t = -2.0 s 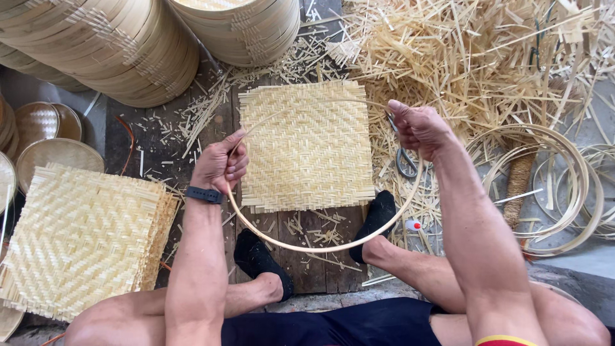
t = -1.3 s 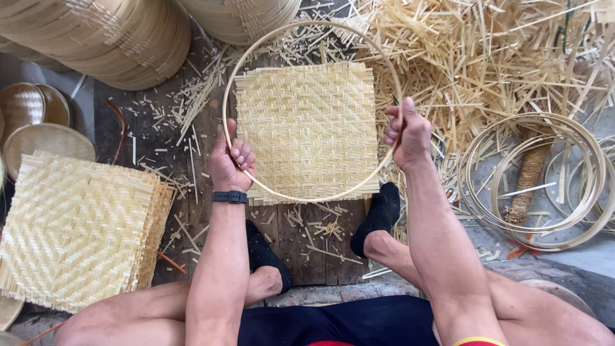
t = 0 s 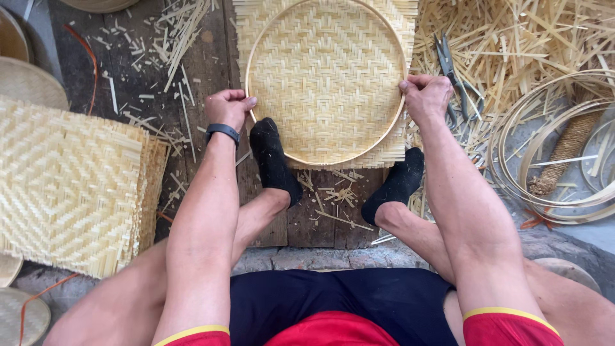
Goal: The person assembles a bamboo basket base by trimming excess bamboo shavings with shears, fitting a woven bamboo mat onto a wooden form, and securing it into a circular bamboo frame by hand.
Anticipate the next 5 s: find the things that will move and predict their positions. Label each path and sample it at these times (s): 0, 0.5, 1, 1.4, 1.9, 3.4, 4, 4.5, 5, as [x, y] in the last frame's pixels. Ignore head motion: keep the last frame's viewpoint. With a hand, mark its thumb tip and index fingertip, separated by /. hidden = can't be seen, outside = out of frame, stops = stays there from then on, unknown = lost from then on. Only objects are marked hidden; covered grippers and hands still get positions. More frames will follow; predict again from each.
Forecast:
thin bamboo hoop: [326, 81] [325, 83] [328, 70] [331, 75] [330, 78] [332, 89] [327, 93] [328, 101] [327, 101]
woven bamboo mat: [325, 81] [325, 81] [325, 81] [329, 88] [327, 90] [327, 105] [322, 106] [327, 107] [328, 99]
left hand: [254, 98]/[247, 94] [253, 102]/[248, 100] [273, 34]/[252, 14] outside/[301, 2] outside/[301, 5] [333, 8]/[323, 20] [265, 24]/[258, 44] [265, 38]/[265, 74] [267, 43]/[259, 58]
right hand: [403, 83]/[410, 77] [401, 86]/[405, 81] [329, 165]/[319, 103] [335, 160]/[316, 116] [323, 170]/[318, 120] [391, 25]/[384, 62] [283, 8]/[295, 25] [290, 39]/[306, 10] [295, 167]/[292, 141]

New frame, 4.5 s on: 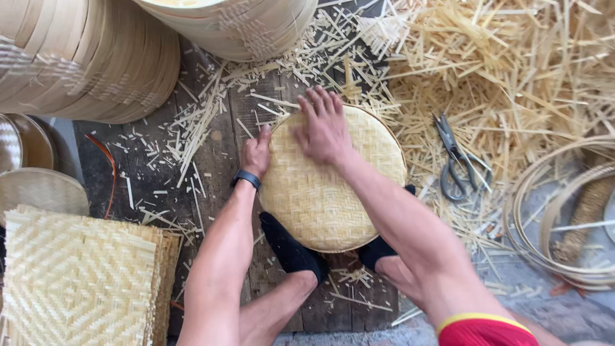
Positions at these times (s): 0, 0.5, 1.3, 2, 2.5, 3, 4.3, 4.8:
thin bamboo hoop: [332, 178] [331, 177] [328, 275] [320, 175] [334, 184] [332, 188] [330, 193] [320, 187]
woven bamboo mat: [332, 178] [332, 182] [328, 275] [320, 175] [334, 184] [332, 189] [330, 196] [320, 191]
round wooden form: hidden hidden hidden hidden [334, 180] [332, 184] [330, 193] [320, 188]
grey metal shears: [456, 160] [456, 160] [456, 160] [456, 160] [456, 160] [456, 160] [445, 160] [433, 189]
left hand: [265, 125]/[269, 151] [267, 130]/[261, 139] outside [236, 160]/[247, 169] [253, 165]/[263, 160] [329, 204]/[311, 192] [286, 152]/[262, 137] [276, 158]/[254, 158]
right hand: [288, 134]/[301, 103] [304, 250]/[298, 227] [519, 234]/[526, 217] [393, 139]/[380, 145] [413, 157]/[394, 157] [336, 169]/[326, 139] [440, 184]/[462, 167] [420, 208]/[438, 208]

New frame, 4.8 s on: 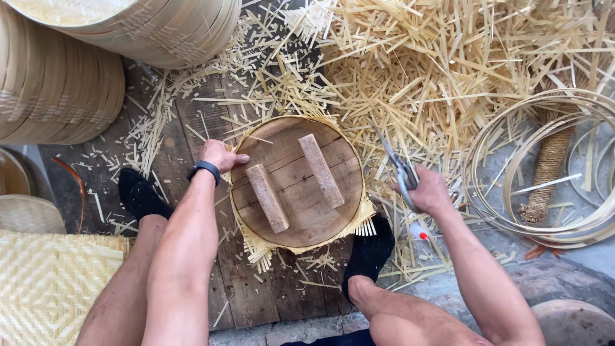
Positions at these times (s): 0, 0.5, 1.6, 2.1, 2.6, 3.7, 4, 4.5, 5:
grey metal shears: [402, 169] [374, 156] [367, 144] [370, 142] [363, 139] [358, 138] [364, 141] [362, 140] [349, 140]
left hand: [248, 159]/[229, 162] [343, 171]/[297, 143] [332, 203]/[311, 156] [325, 208]/[318, 166] [317, 214]/[325, 174] [296, 230]/[316, 207] [309, 157]/[257, 167] [327, 164]/[269, 158] [335, 180]/[280, 154]
right hand: [395, 190]/[414, 188] [389, 166]/[399, 160] [377, 153]/[392, 139] [379, 155]/[399, 138] [372, 146]/[389, 134] [361, 141]/[382, 131] [369, 150]/[388, 128] [368, 157]/[390, 136] [374, 143]/[376, 132]

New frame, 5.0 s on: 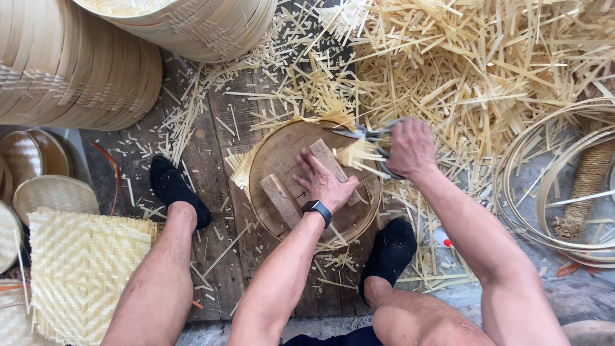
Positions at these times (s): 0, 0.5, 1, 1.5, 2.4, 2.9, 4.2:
grey metal shears: [373, 140] [366, 134] [362, 135] stops
left hand: [356, 180]/[302, 151] [355, 197]/[313, 149] [347, 212]/[327, 155] [341, 208]/[341, 164] [327, 221]/[346, 189] [316, 229]/[337, 207] [346, 177]/[289, 153]
right hand: [399, 144]/[402, 133] [389, 140]/[397, 124] [377, 139]/[394, 123] [379, 140]/[394, 122] [384, 140]/[394, 122] [377, 141]/[390, 125] [376, 146]/[389, 124]

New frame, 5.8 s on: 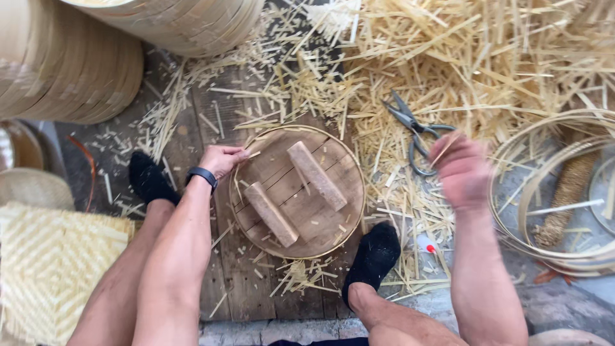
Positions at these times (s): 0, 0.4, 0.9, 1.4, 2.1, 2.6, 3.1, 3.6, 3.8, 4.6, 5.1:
thin bamboo hoop: [298, 192] [294, 195] [292, 188] [306, 158] [320, 155] [450, 200] [257, 146] [293, 177] [295, 181] [318, 108] outside
woven bamboo mat: hidden hidden hidden hidden [316, 156] [449, 197] [257, 146] [293, 177] [295, 181] [318, 108] outside
round wooden form: [298, 192] [296, 194] [296, 186] [307, 157] [304, 138] [358, 150] [380, 210] [354, 200] [344, 196] [302, 180] [302, 180]
left hand: [250, 150]/[244, 148] [246, 157]/[240, 155] [244, 199]/[240, 207] [300, 219]/[297, 219] [263, 187]/[244, 204] [305, 194]/[295, 149] [124, 132]/[159, 122] [210, 123]/[222, 132] [232, 122]/[213, 113] [277, 161]/[283, 151] outside
right hand: [486, 140]/[449, 146] [370, 200]/[370, 194] [364, 192]/[366, 192] [372, 182]/[376, 182] [284, 173]/[308, 144] [339, 194]/[351, 155] [408, 213]/[385, 202] [383, 211]/[386, 203] [374, 224]/[380, 214] [358, 225]/[361, 222] [366, 222]/[370, 220]

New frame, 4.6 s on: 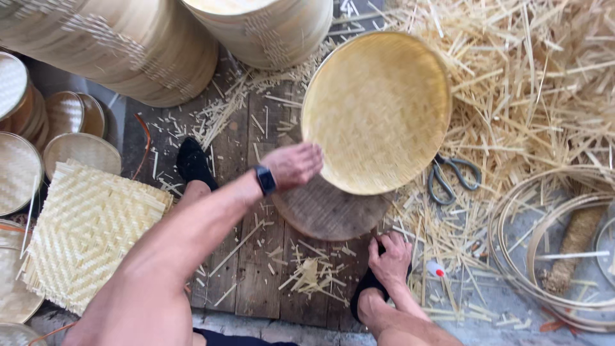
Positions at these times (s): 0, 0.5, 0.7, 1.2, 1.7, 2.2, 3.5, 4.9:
thin bamboo hoop: [376, 113] outside outside outside outside outside hidden hidden
woven bamboo mat: [376, 113] outside outside outside outside outside hidden hidden
woven bamboo mat: [91, 235] [91, 235] [91, 235] [91, 235] [104, 243] [83, 257] [329, 184] [334, 175]
left hand: [313, 164]/[321, 157] [250, 6]/outside [253, 12]/[267, 3] [237, 66]/[233, 29] [178, 253]/[151, 242] [137, 234]/[136, 234] [270, 184]/[263, 180] [277, 178]/[268, 170]
right hand: [373, 241]/[376, 239] [380, 239]/[383, 238] [379, 241]/[383, 239] [383, 239]/[386, 238] [396, 238]/[402, 236] [400, 239]/[406, 236] [390, 205]/[404, 198] [348, 211]/[358, 184]

